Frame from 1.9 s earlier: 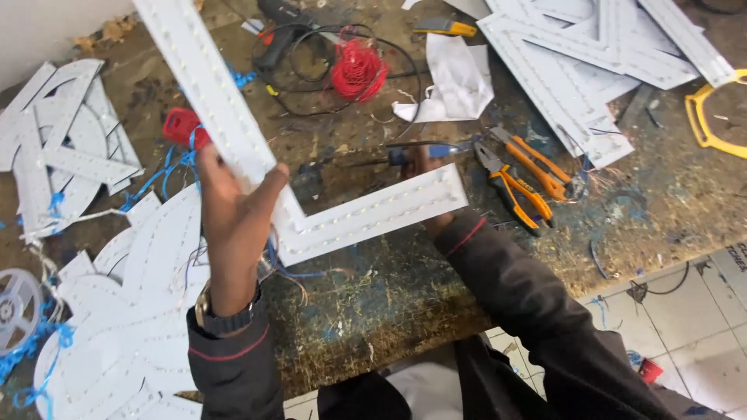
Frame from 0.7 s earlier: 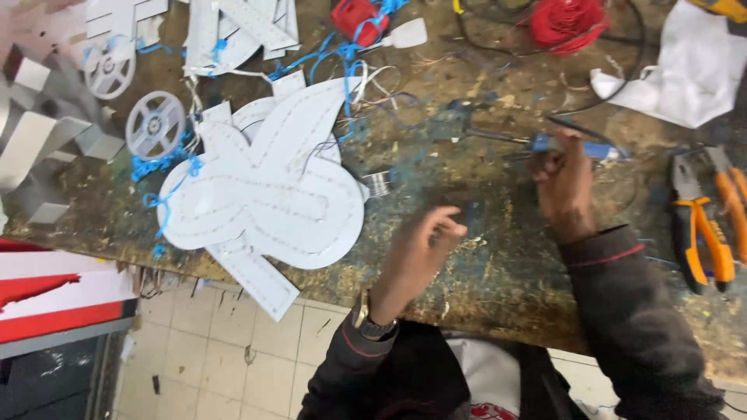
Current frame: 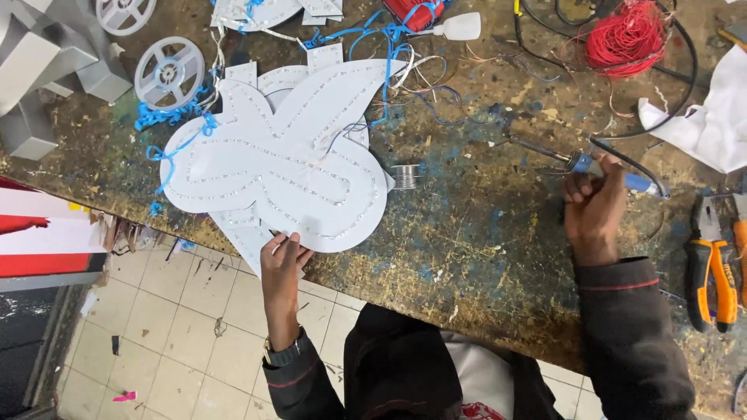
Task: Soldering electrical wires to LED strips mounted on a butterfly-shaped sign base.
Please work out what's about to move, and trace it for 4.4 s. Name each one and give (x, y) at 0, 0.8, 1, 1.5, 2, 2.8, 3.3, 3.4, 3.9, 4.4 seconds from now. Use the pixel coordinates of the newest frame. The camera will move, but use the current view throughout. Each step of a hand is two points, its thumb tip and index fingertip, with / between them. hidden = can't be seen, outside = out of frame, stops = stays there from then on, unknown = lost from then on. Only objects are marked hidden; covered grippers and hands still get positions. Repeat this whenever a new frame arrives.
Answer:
white butterfly-shaped LED sign base: (278, 169) (251, 152) (215, 117) (191, 78) (281, 122) (458, 226) (506, 232) (513, 236) (518, 241) (518, 241)
blue soldering iron: (584, 165) (591, 164) (592, 165) (590, 165) (657, 166) (724, 163) (725, 160) (724, 162) (681, 164) (655, 159)
orange solder spool: (404, 177) (404, 177) (404, 177) (404, 177) (404, 177) (404, 177) (404, 177) (404, 177) (404, 177) (381, 152)
left hand: (294, 236)/(284, 234) (240, 224)/(240, 220) (231, 191)/(226, 175) (159, 155)/(156, 149) (311, 226)/(320, 259) (515, 326)/(484, 343) (556, 329)/(521, 345) (567, 335)/(537, 355) (519, 297)/(524, 271) (392, 165)/(394, 135)
right hand: (608, 159)/(594, 166) (611, 162)/(598, 157) (610, 163)/(597, 158) (614, 161)/(595, 157) (677, 153)/(666, 159) outside/(727, 121) outside/(724, 127) outside/(721, 132) (708, 160)/(704, 205) (680, 157)/(669, 170)

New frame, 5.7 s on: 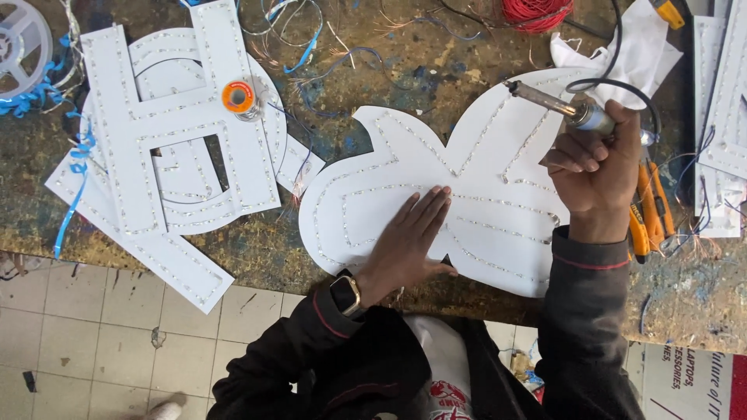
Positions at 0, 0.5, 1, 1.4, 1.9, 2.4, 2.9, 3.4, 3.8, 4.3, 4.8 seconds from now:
white butterfly-shaped LED sign base: (449, 201) (442, 202) (421, 189) stops
blue soldering iron: (584, 113) (563, 108) (564, 104) (569, 107) (566, 111) (564, 112) (558, 125) (550, 128) (543, 126) (543, 128) (550, 125)
orange solder spool: (240, 98) (240, 98) (240, 98) (240, 98) (240, 98) (240, 98) (240, 98) (240, 98) (213, 65) (193, 46) (304, 113)
thin blue and brown wire: (303, 167) (303, 167) (303, 167) (311, 125) (236, 67) (387, 160) (375, 164) stops
tangle of blue backing tape and white strip: (294, 29) (294, 29) (294, 29) (294, 29) (294, 29) (294, 29) (294, 29) outside (280, 31) (266, 47) (308, 62)
left hand: (458, 274)/(448, 198) (442, 261)/(438, 201) (413, 242)/(410, 184) (309, 140)/(288, 127) (212, 114)/(207, 99) (334, 178)/(341, 157) (352, 118)/(347, 103) outside (183, 48)/(180, 31) (206, 58)/(189, 34) (330, 119)/(291, 119)
right hand: (609, 105)/(609, 151) (583, 95)/(586, 129) (582, 92)/(582, 119) (589, 99)/(588, 130) (586, 99)/(587, 129) (585, 100)/(581, 114) (576, 107)/(566, 116) (569, 112)/(555, 118) (563, 111)/(544, 113) (561, 113)/(544, 116) (569, 111)/(558, 117)

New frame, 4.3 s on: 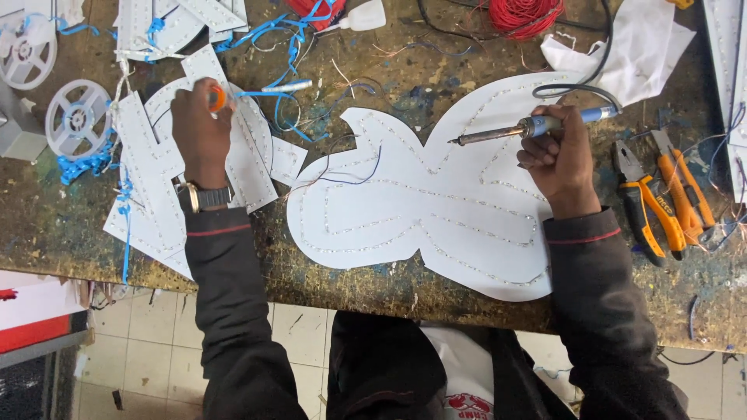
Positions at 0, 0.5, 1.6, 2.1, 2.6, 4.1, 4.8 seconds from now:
blue soldering iron: (536, 126) (542, 123) (530, 128) (533, 125) (529, 131) (525, 135) (523, 136)
orange solder spool: (217, 98) (298, 140) (353, 187) stops
tangle of blue backing tape and white strip: (278, 89) (300, 97) (295, 95) (277, 36) (294, 57) stops
left hand: (232, 106)/(217, 89) (321, 143)/(293, 147) (264, 98)/(273, 108) outside (350, 136)/(343, 122) (403, 215)/(411, 217) (425, 239)/(402, 249)

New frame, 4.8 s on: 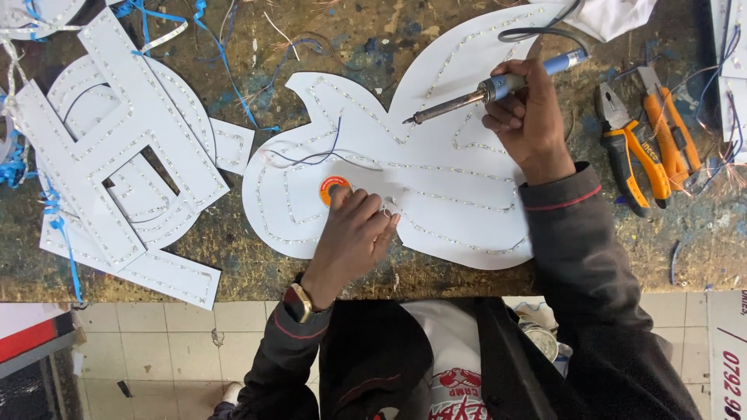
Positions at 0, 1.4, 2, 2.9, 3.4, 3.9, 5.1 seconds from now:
blue soldering iron: (495, 89) (491, 89) (502, 84) (493, 89) (475, 111) (463, 123) (459, 126)
left hand: (397, 219)/(372, 233) (385, 189)/(376, 191) (365, 193)/(368, 160) (350, 175)/(364, 153) (361, 185)/(356, 177) (378, 187)/(375, 190) (376, 178)/(375, 182)
right hand: (521, 57)/(499, 77) (513, 65)/(495, 79) (524, 60)/(507, 74) (513, 64)/(497, 79) (494, 81)/(479, 103) (478, 97)/(458, 110) (471, 101)/(454, 118)

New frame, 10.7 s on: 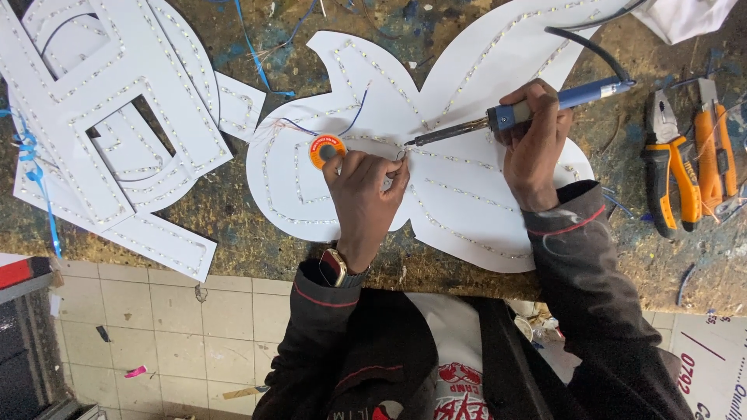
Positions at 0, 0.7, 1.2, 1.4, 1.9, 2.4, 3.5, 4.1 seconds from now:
tangle of blue backing tape and white strip: (245, 28) (245, 28) (245, 28) (245, 28) (245, 28) (245, 28) (245, 28) (237, 57)
left hand: (401, 160)/(399, 169) (403, 158)/(398, 166) (401, 160)/(399, 167) (399, 160)/(398, 167) (397, 160)/(396, 167) (397, 160)/(396, 169) (403, 164)/(395, 172) (190, 218)/(187, 216)
right hand: (528, 90)/(498, 106) (522, 93)/(493, 108) (525, 94)/(496, 108) (525, 95)/(496, 110) (525, 95)/(497, 109) (523, 92)/(494, 109) (549, 89)/(512, 110) (543, 89)/(514, 113)

